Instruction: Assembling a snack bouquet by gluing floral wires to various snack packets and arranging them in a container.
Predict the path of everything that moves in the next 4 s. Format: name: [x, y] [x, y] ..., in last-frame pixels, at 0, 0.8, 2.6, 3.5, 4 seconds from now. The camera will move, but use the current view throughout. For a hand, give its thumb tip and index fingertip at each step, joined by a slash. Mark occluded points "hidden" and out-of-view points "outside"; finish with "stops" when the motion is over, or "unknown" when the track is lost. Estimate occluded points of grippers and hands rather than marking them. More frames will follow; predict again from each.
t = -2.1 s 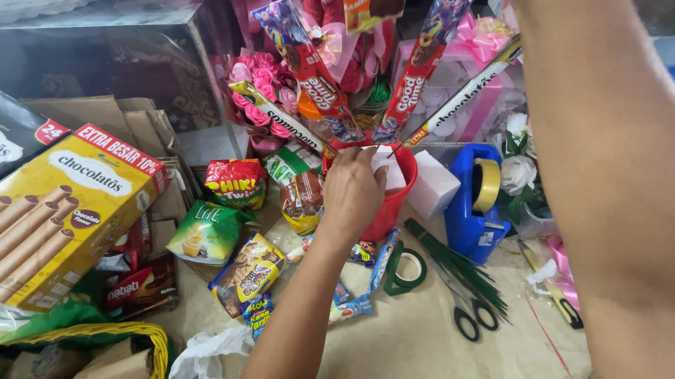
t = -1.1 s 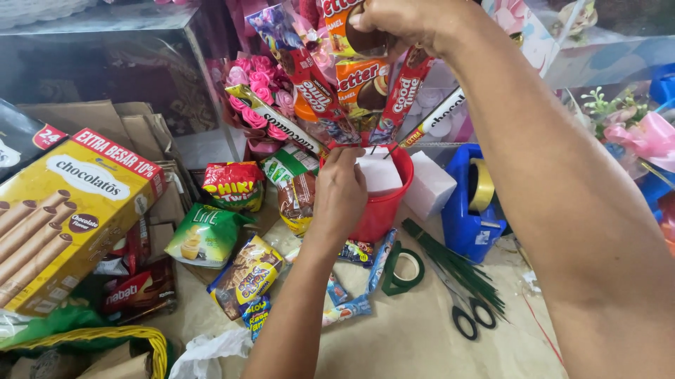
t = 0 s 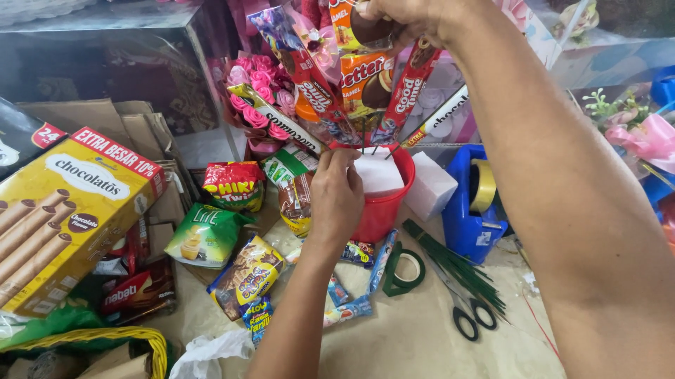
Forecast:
left hand: [349, 169]/[358, 153] [354, 168]/[359, 152] [293, 53]/[274, 5] [298, 58]/[280, 15] [300, 59]/[283, 17]
right hand: [361, 14]/[365, 7] [364, 27]/[368, 30] [386, 27]/[390, 22] [397, 35]/[402, 19] [384, 24]/[380, 19]

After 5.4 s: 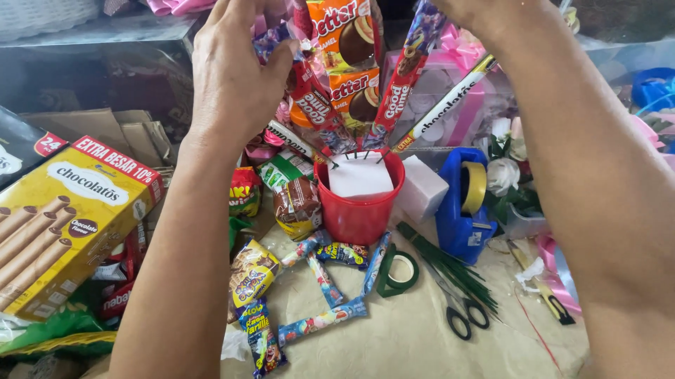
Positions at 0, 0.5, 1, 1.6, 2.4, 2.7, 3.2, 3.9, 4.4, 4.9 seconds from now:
left hand: [290, 44]/[278, 11] [248, 55]/[238, 14] [270, 60]/[267, 16] [271, 53]/[262, 30] [256, 114]/[193, 77] [290, 145]/[244, 115] [314, 154]/[306, 143] [320, 152]/[307, 147] [324, 152]/[312, 151] [325, 154]/[313, 150]

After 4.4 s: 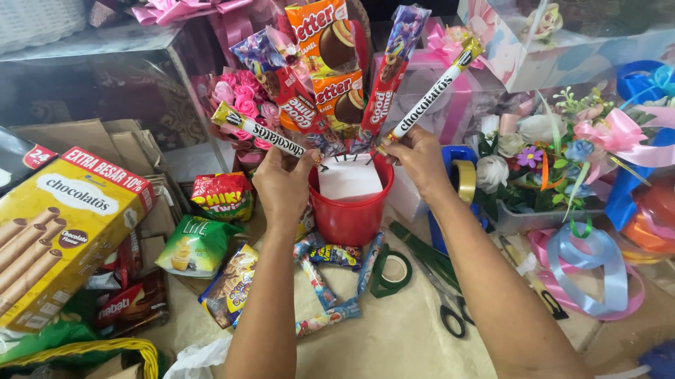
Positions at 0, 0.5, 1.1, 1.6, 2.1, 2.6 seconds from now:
left hand: [314, 154]/[302, 153] [314, 156]/[302, 152] [314, 158]/[300, 155] [311, 152]/[299, 147] [314, 155]/[299, 149] [279, 178]/[269, 162]
right hand: [380, 141]/[383, 139] [378, 142]/[382, 139] [376, 142]/[381, 139] [381, 142]/[381, 131] [405, 118]/[404, 106] [509, 96]/[549, 44]

